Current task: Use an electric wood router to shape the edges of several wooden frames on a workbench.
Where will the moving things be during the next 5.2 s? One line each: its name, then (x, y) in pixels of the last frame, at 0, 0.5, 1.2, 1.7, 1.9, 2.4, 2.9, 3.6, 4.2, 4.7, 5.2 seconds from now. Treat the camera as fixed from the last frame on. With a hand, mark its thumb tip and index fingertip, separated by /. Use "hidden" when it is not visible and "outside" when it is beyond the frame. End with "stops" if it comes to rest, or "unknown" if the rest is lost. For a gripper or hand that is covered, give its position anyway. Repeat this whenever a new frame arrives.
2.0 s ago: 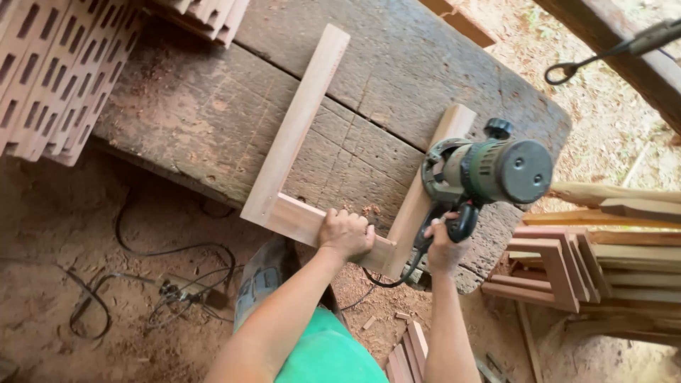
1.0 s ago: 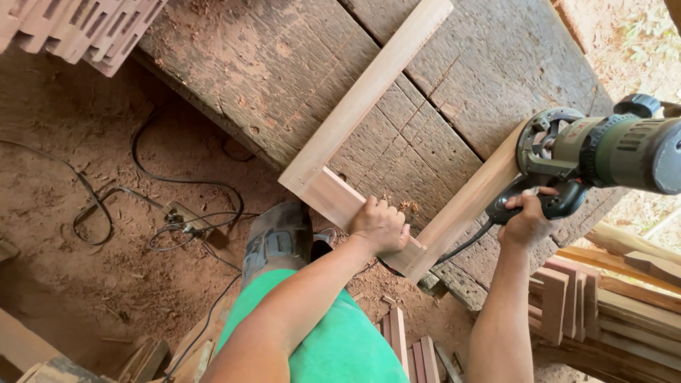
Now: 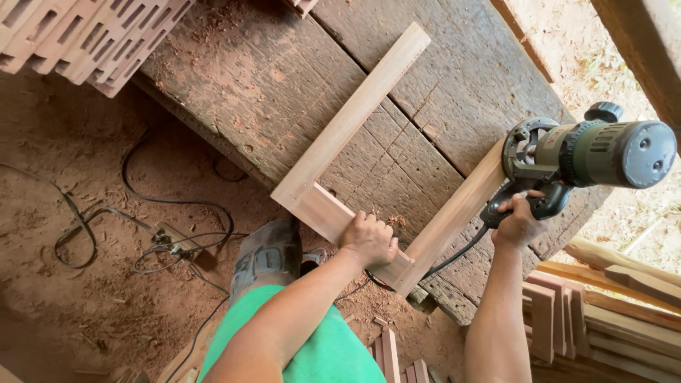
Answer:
green electric wood router: (580, 156) (548, 205) (452, 264) (430, 294) (423, 299) (435, 301) (499, 325) (483, 331) (473, 326) (463, 302) (460, 328)
U-shaped wooden frame: (334, 220) (339, 218) (338, 202) (340, 208) (342, 210) (343, 210) (345, 208) (341, 143) (390, 105) (443, 66) (449, 63)
left hand: (391, 242)/(381, 234) (393, 237)/(383, 231) (393, 217)/(376, 212) (396, 221)/(379, 217) (397, 221)/(379, 218) (395, 219)/(378, 219) (402, 220)/(385, 216) (354, 227)/(381, 209) (368, 237)/(324, 194) (309, 159)/(316, 95) (321, 218)/(321, 182)
right hand: (518, 199)/(536, 192) (482, 238)/(499, 232) (391, 299)/(403, 295) (371, 322)/(385, 319) (363, 325)/(378, 322) (390, 350)/(401, 341) (501, 369)/(478, 352) (501, 367)/(472, 351) (486, 364)/(459, 346) (474, 337)/(452, 322) (437, 352)/(427, 351)

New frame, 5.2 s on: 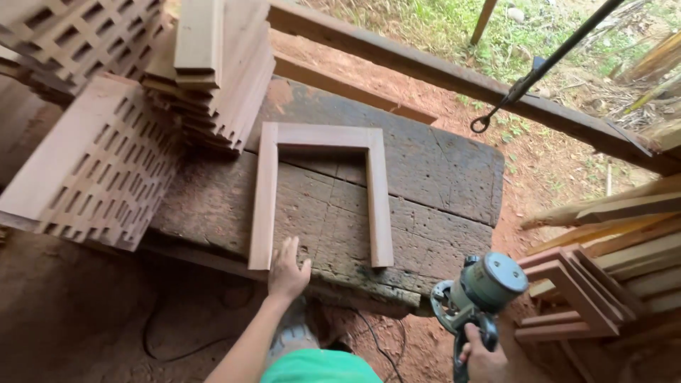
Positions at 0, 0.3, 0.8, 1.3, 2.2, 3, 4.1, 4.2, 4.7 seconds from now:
green electric wood router: (477, 295) (467, 278) (425, 250) (424, 239) (421, 211) (409, 175) (390, 131) (390, 126) (388, 110)
U-shaped wooden frame: (322, 136) (322, 136) (322, 136) (322, 136) (320, 130) (317, 130) (315, 128) (313, 127) (308, 129)
left hand: (307, 262)/(294, 239) (326, 292)/(321, 273) (387, 259)/(381, 251) (388, 243)/(383, 233) (291, 207)/(259, 198) stops
right hand: (474, 327)/(470, 335) (458, 328)/(463, 321) (417, 306)/(421, 296) (415, 290)/(417, 287) (416, 259)/(418, 254) (408, 220)/(409, 214) (393, 172)/(394, 166) (393, 169)/(394, 163) (390, 150)/(392, 144)

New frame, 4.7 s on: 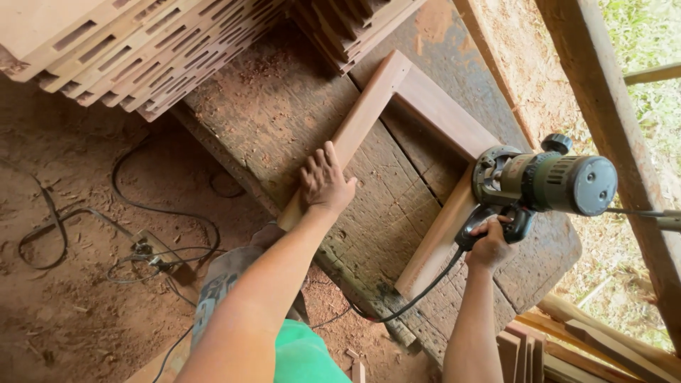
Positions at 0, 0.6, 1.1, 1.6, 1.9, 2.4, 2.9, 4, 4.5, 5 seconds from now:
green electric wood router: (541, 184) (554, 166) (560, 161) (557, 161) (550, 176) (509, 254) (476, 306) (457, 343) (468, 327) (503, 276)
U-shaped wooden frame: (445, 113) (444, 112) (446, 114) (443, 118) (448, 114) (457, 123) (451, 151) (460, 237) (463, 231) (478, 210)
left hand: (354, 180)/(327, 144) (354, 181)/(327, 144) (354, 180)/(328, 144) (354, 182)/(328, 146) (358, 179)/(332, 142) (360, 178)/(335, 143) (357, 180)/(337, 147) (356, 170)/(343, 145) stops
right hand: (494, 219)/(503, 216) (510, 202)/(517, 198) (514, 198)/(523, 195) (515, 197)/(525, 195) (502, 213)/(509, 211) (453, 285)/(464, 283) (423, 336)/(433, 332) (403, 363)/(415, 363) (411, 351)/(425, 347) (448, 306)/(466, 297)

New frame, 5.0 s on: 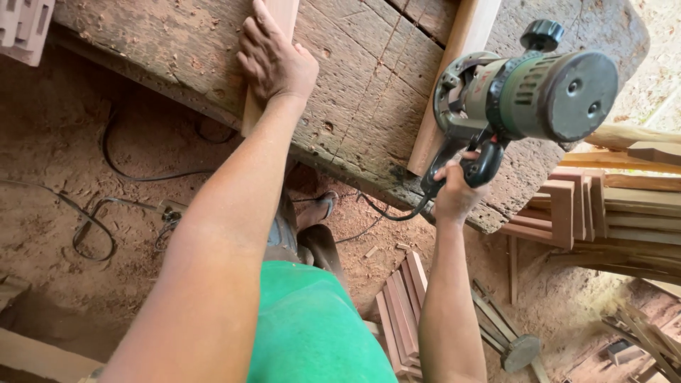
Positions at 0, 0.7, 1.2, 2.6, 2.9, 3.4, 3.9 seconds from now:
green electric wood router: (516, 101) (474, 189) (467, 221) (499, 239) (495, 236) (501, 235) (495, 240)
U-shaped wooden frame: (470, 27) (465, 53) outside outside outside outside outside
left hand: (288, 47)/(252, 1) (286, 46)/outside (298, 41)/outside (312, 166)/(292, 129) (296, 168)/(327, 148) (312, 180)/(333, 176) outside/(597, 380)
right hand: (453, 164)/(473, 146) (412, 232)/(435, 218) (428, 278)/(437, 267) (483, 270)/(475, 264) (486, 268)/(481, 257) (486, 260)/(472, 264) (485, 265)/(472, 267)

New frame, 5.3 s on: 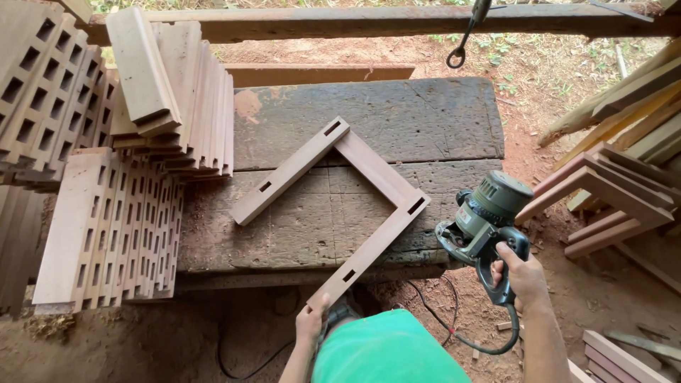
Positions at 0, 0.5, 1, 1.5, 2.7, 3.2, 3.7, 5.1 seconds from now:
green electric wood router: (485, 221) (481, 219) (485, 221) (481, 227) (389, 228) (369, 196) (369, 191) (387, 226)
U-shaped wooden frame: (375, 168) (379, 160) (362, 109) (359, 108) (320, 128) (308, 117) stops
left hand: (325, 299)/(326, 308) (351, 298)/(338, 277) (405, 220)/(402, 217) (318, 220)/(302, 217) (352, 246)/(341, 241) (347, 215)/(346, 219) (353, 210)/(344, 209) (360, 237)/(346, 212)
right hand: (502, 247)/(503, 252) (498, 245)/(497, 255) (503, 249)/(501, 254) (497, 270)/(496, 253) (396, 289)/(400, 276) (382, 243)/(383, 236) (379, 240)/(381, 232) (388, 275)/(389, 268)

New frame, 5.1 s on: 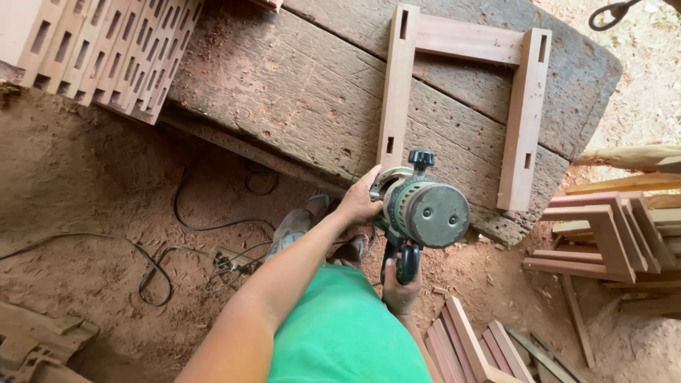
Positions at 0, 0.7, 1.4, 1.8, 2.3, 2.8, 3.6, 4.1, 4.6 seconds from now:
green electric wood router: (419, 213) (421, 185) (419, 142) (411, 134) (401, 112) (400, 81) (396, 40) (399, 17) (372, 12)
U-shaped wooden frame: (468, 40) (416, 44) (376, 61) (371, 70) (353, 77) (323, 154) (316, 136) (321, 131) (320, 129)
left hand: (381, 203)/(380, 166) (377, 199)/(367, 163) (368, 200)/(360, 163) (373, 203)/(361, 171) (368, 208)/(357, 177) (369, 206)/(360, 180) (367, 210)/(358, 183) stops
right hand: (389, 259)/(395, 254) (395, 234)/(401, 225) (402, 198)/(404, 190) (396, 192)/(399, 185) (393, 169)/(395, 162) (392, 139)/(397, 132) (393, 104)/(396, 94) (397, 83)/(402, 70) (375, 74)/(376, 92)

